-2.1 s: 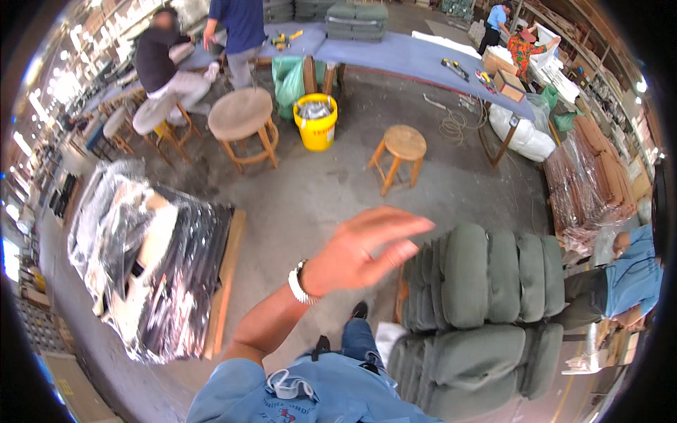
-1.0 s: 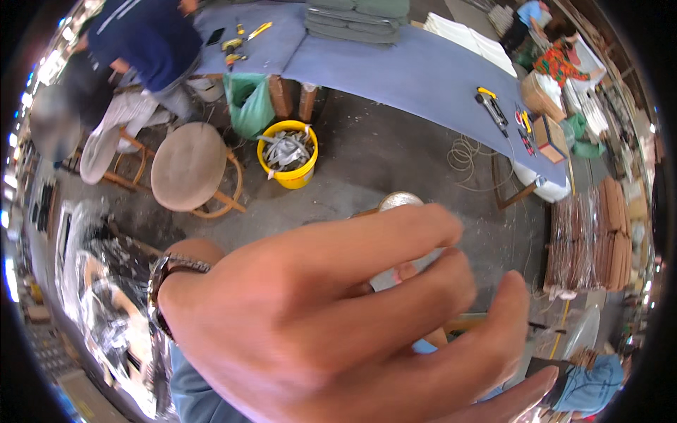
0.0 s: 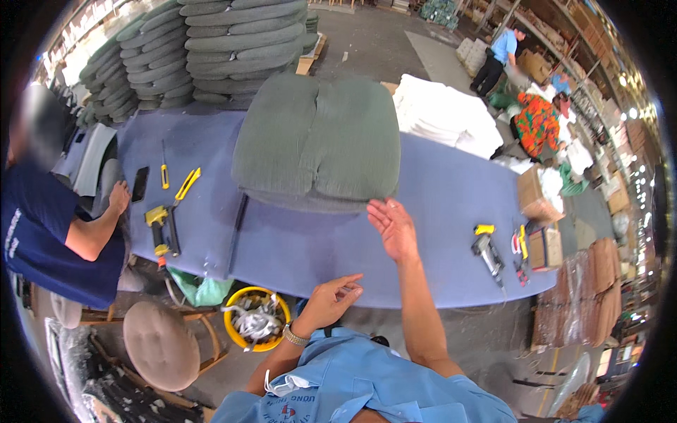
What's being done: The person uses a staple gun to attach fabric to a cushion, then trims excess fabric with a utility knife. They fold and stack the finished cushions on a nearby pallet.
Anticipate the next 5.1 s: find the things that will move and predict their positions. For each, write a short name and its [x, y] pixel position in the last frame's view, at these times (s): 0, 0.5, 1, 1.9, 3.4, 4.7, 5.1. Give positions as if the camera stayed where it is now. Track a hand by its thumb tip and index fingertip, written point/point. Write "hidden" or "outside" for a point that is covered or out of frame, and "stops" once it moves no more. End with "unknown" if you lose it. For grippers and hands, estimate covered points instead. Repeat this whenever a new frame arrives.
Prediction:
dark green cushion bundle: [354, 137] [374, 120] [437, 155] [290, 71] [284, 124] [341, 243] [358, 323]
left hand: [357, 294]/[358, 278] [329, 240]/[330, 229] [314, 168]/[303, 148] [260, 126]/[265, 129] [234, 197]/[239, 207] [236, 241]/[242, 216] [268, 320]/[280, 302]
right hand: [392, 205]/[384, 201] [421, 153]/[421, 153] [550, 209]/[539, 200] [428, 201]/[422, 187] [405, 176]/[400, 170] [452, 193]/[438, 187] [455, 279]/[436, 276]

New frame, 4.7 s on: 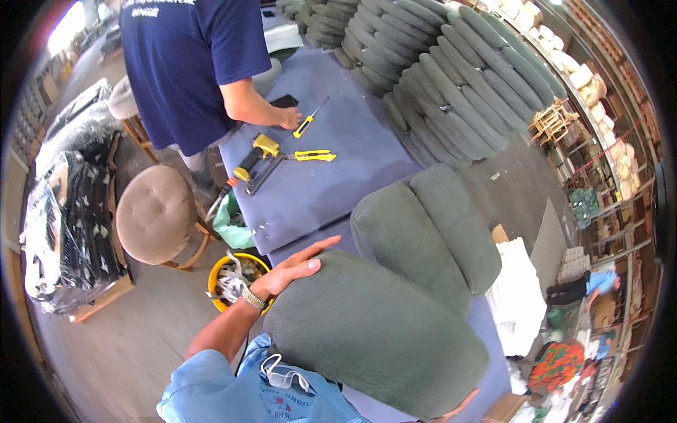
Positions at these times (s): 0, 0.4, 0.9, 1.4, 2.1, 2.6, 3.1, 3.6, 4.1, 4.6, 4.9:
dark green cushion bundle: [376, 333] [315, 386] [227, 395] [118, 390] hidden hidden hidden hidden hidden hidden hidden
left hand: [319, 264]/[337, 242] [267, 327]/[286, 319] [136, 358]/[155, 344] [90, 409]/[96, 397] unknown
right hand: [469, 370]/[465, 355] [402, 420]/[393, 405] [358, 400]/[342, 383] [131, 320]/[142, 317] unknown

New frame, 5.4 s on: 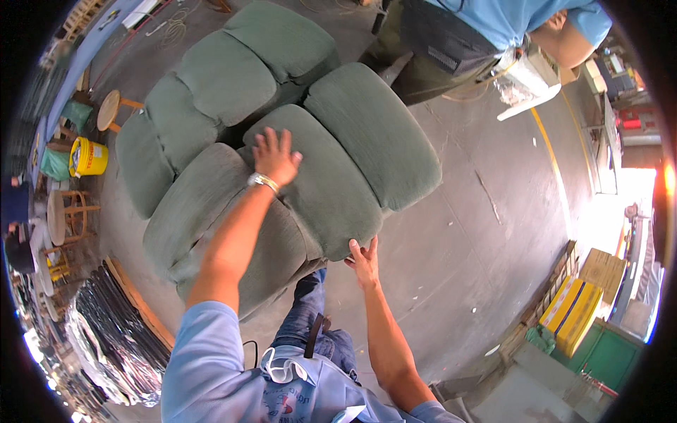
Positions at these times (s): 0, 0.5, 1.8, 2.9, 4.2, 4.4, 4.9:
dark green cushion bundle: hidden hidden [41, 97] [41, 97] [57, 86] [63, 85] [53, 71]
left hand: [300, 157]/[287, 132] [376, 322]/[378, 299] [167, 328]/[171, 324] unknown
right hand: [352, 241]/[369, 233] [372, 334]/[375, 328] [214, 312]/[218, 306] [103, 184]/[106, 183] [63, 56]/[69, 52] [66, 57]/[74, 54] unknown

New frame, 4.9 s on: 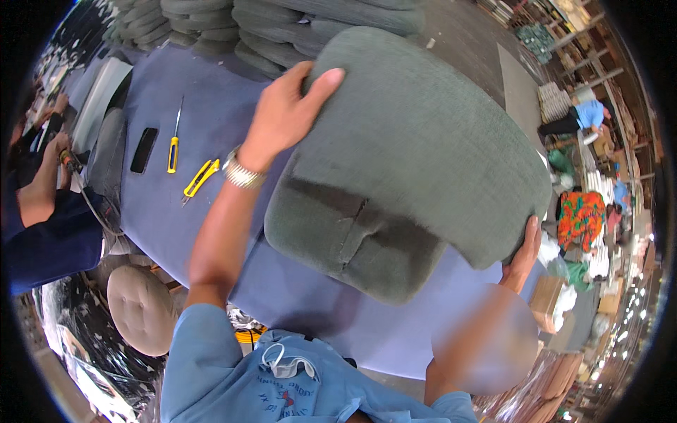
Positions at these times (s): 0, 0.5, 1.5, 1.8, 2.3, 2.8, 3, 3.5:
dark green cushion bundle: [418, 143] [406, 164] [344, 381] [319, 407] outside outside outside outside
left hand: [335, 82]/[311, 93] [349, 102]/[329, 101] [394, 323]/[386, 325] [381, 378]/[369, 373] outside outside outside outside
right hand: [531, 218]/[522, 212] [491, 194]/[486, 197] outside outside outside outside outside outside

